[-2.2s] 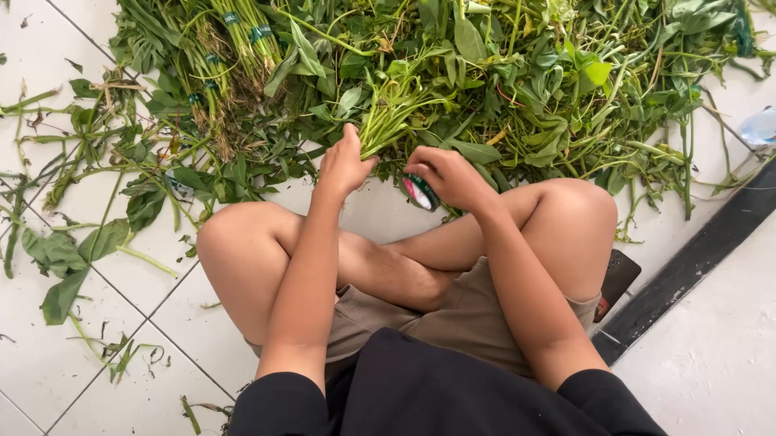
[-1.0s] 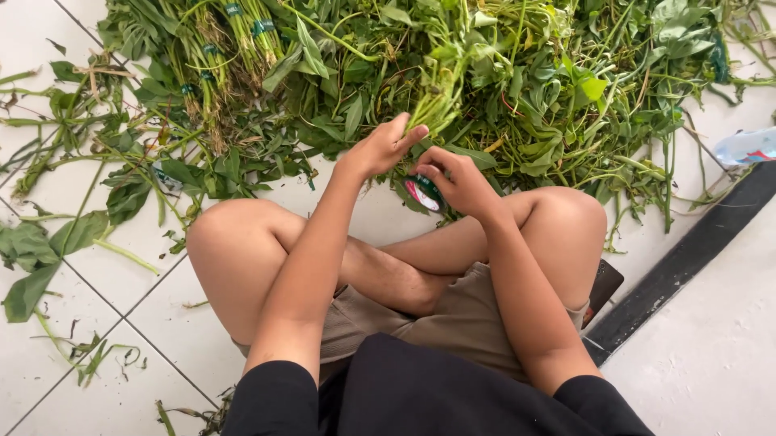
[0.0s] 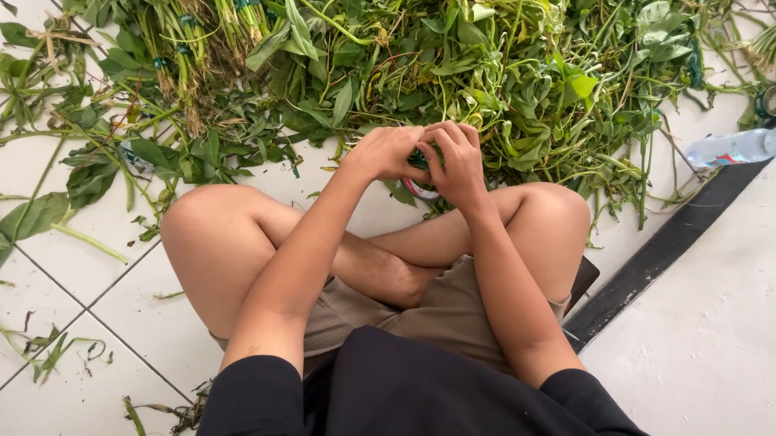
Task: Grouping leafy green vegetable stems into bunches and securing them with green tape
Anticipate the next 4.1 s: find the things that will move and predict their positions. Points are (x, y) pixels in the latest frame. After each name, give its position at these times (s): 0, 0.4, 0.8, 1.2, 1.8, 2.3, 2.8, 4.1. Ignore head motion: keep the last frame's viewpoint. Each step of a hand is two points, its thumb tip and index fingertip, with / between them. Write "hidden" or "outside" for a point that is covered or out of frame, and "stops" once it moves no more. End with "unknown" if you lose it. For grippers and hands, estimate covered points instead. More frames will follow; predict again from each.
bunch of leafy green stems: (464, 117) (470, 120) (470, 117) (474, 117) (471, 116) (475, 116) (467, 120) (448, 100)
left hand: (434, 188)/(412, 149) (434, 178)/(416, 141) (438, 162)/(417, 145) (436, 169)/(416, 142) (438, 173)/(421, 147) (430, 159)/(417, 145) (416, 136)/(412, 142) (400, 105)/(401, 114)
right hand: (416, 141)/(425, 148) (421, 135)/(430, 144) (424, 136)/(435, 146) (422, 136)/(433, 147) (424, 135)/(435, 146) (423, 134)/(433, 143) (444, 125)/(455, 130) (418, 174)/(414, 167)

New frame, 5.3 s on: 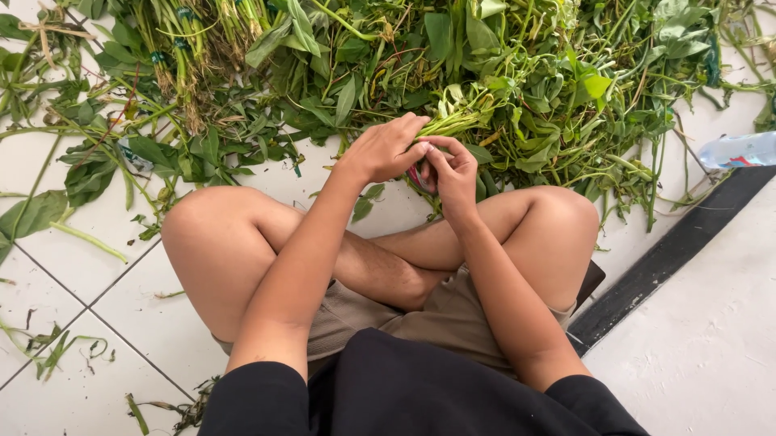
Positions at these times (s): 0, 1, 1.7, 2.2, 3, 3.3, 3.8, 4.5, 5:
bunch of leafy green stems: (461, 119) (473, 124) (474, 124) (472, 123) (472, 121) (473, 120) (470, 108) (471, 136) (456, 142)
roll of green tape: (423, 174) (425, 181) (423, 180) (421, 179) (422, 174) (421, 172) (423, 167) (421, 176) (416, 156)
left hand: (423, 143)/(427, 122) (423, 153)/(434, 125) (426, 154)/(427, 138) (423, 145)/(428, 132) (427, 138)/(431, 131) (423, 136)/(432, 132) (424, 119)/(429, 114) (423, 139)/(428, 139) (419, 151)/(414, 145)
right hand: (430, 148)/(425, 141) (432, 142)/(450, 117) (434, 142)/(451, 121) (447, 137)/(451, 117) (435, 139)/(461, 110) (441, 143)/(460, 118) (427, 158)/(431, 149) (424, 156)/(422, 148) (438, 119)/(431, 99)

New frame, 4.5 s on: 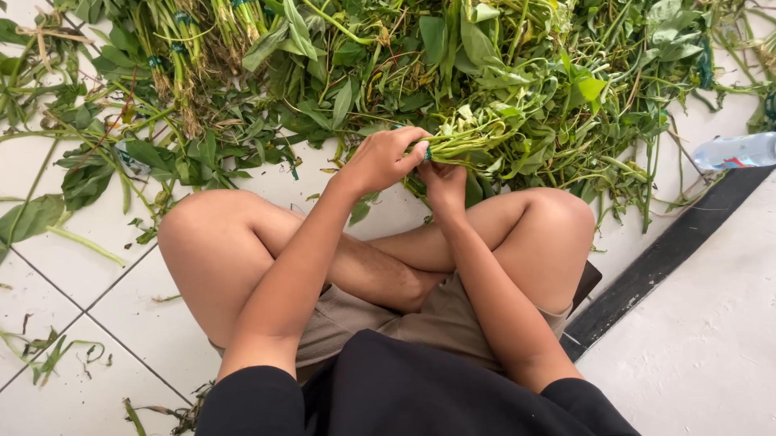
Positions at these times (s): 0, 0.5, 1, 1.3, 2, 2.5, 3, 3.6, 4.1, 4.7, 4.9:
bunch of leafy green stems: (470, 139) (456, 146) (460, 159) (460, 164) (456, 169) (454, 154) (452, 160) (437, 128) (418, 78) (423, 92) (427, 96)
roll of green tape: (422, 179) (416, 159) (411, 140) (407, 128) (414, 113) (411, 106) (417, 112) (425, 129) (420, 148) (392, 150) (393, 142)
left hand: (422, 143)/(428, 143) (419, 154)/(415, 149) (423, 161)/(408, 159) (423, 160)/(409, 158) (423, 169)/(416, 169) (413, 161)/(397, 155) (406, 153)/(404, 172) (397, 131)/(408, 159) (402, 111)/(386, 122) (396, 129)/(380, 139) (400, 132)/(387, 132)
right hand: (424, 159)/(422, 151) (437, 123)/(430, 103) (413, 139)/(406, 127) (414, 138)/(406, 119) (428, 104)/(430, 89) (423, 102)/(425, 87) (441, 111)/(440, 98) (452, 135)/(456, 114) (456, 143)/(434, 140) (429, 168)/(419, 151) (430, 177)/(440, 173)

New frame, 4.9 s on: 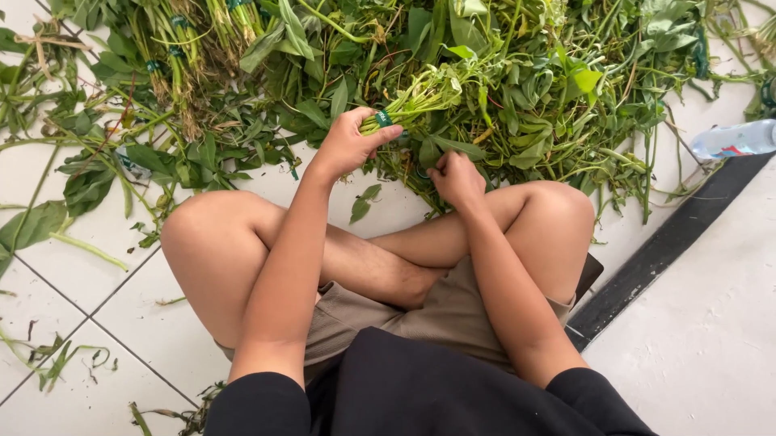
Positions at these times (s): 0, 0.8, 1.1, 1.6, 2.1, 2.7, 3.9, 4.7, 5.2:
bunch of leafy green stems: (427, 94) (429, 100) (414, 103) (440, 109) (447, 116) (450, 119) (448, 125) (433, 99) (425, 96)
roll of green tape: (395, 140) (396, 149) (381, 157) (394, 160) (400, 170) stops
scissors with black and blue handles: (428, 175) (454, 187) (463, 191) (444, 162) (427, 159) (427, 162) (425, 168) (423, 174) (425, 177)
left hand: (402, 130)/(389, 131) (401, 130)/(385, 129) (394, 133)/(375, 128) (398, 141)/(384, 129) (403, 149)/(391, 132) (404, 149)/(392, 134) (404, 155)/(393, 142) (394, 117)/(380, 133) (385, 109)/(373, 111)
right hand: (433, 175)/(442, 172) (435, 183)/(456, 169) (478, 208)/(490, 197) (458, 185)/(468, 168) (440, 183)/(448, 162) (434, 185)/(444, 165) (433, 191)/(446, 172) (441, 186)/(452, 181) (438, 192)/(450, 187)

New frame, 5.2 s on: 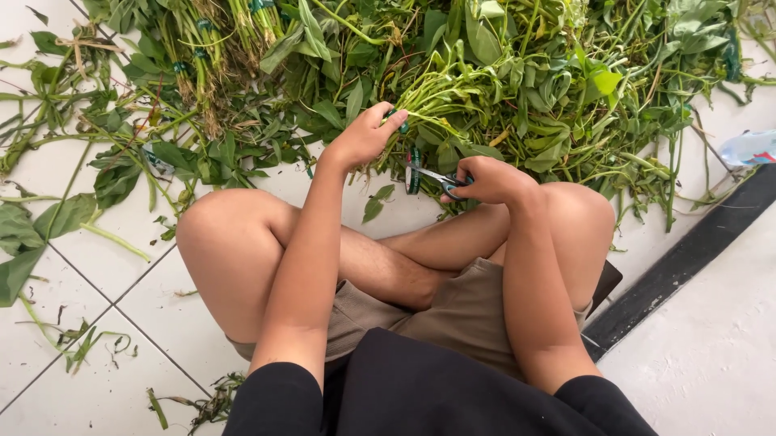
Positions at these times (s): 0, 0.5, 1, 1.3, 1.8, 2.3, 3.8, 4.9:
bunch of leafy green stems: (436, 94) (438, 91) (431, 116) (431, 116) (431, 116) (431, 116) outside outside
roll of green tape: (412, 172) (407, 179) (420, 160) (421, 155) (389, 150) (399, 156) (387, 192) (387, 192)
scissors with black and blue handles: (441, 179) (444, 185) (446, 172) (449, 167) (475, 156) (432, 191) (423, 185) (423, 185)
left hand: (401, 111)/(391, 114) (401, 124)/(392, 118) (389, 164)/(388, 164) (427, 158)/(425, 162) (403, 142)/(397, 153) (406, 142)/(391, 157) (410, 36)/(383, 9) (445, 110)/(416, 97)
right hand: (454, 194)/(467, 189) (452, 195)/(463, 194) (458, 187)/(468, 190) (460, 177)/(466, 185) (477, 169)/(485, 179) (434, 198)/(449, 187) (431, 206)/(449, 187) (437, 172)/(441, 173)

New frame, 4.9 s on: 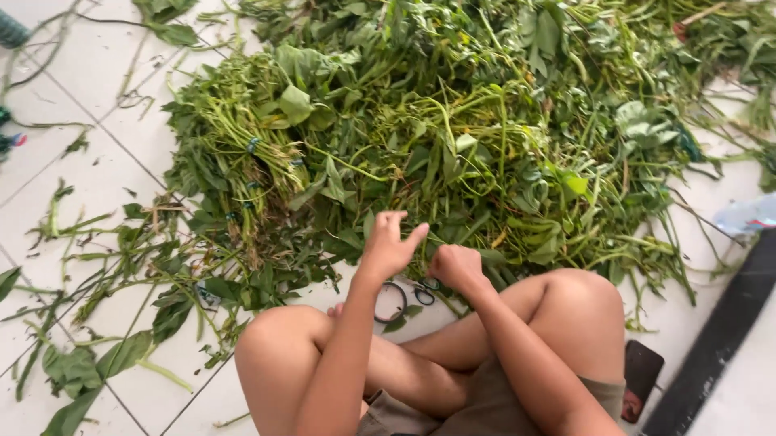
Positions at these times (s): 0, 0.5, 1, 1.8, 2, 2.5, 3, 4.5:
single leafy green stem: hidden hidden (481, 126) (477, 120) (481, 93) (482, 29) (395, 164) (403, 147)
left hand: (427, 224)/(404, 216) (434, 225)/(424, 229) (443, 215)/(428, 234) (442, 210)/(436, 225) (442, 208)/(437, 222) (432, 192)/(435, 201) (421, 182)/(436, 179) (410, 191)/(419, 176)
right hand: (434, 272)/(438, 273) (450, 242)/(452, 247) (495, 142)/(488, 128) (473, 139)/(479, 143) (485, 104)/(490, 115) (522, 79)/(503, 66) (431, 193)/(428, 172) (481, 99)/(471, 94)

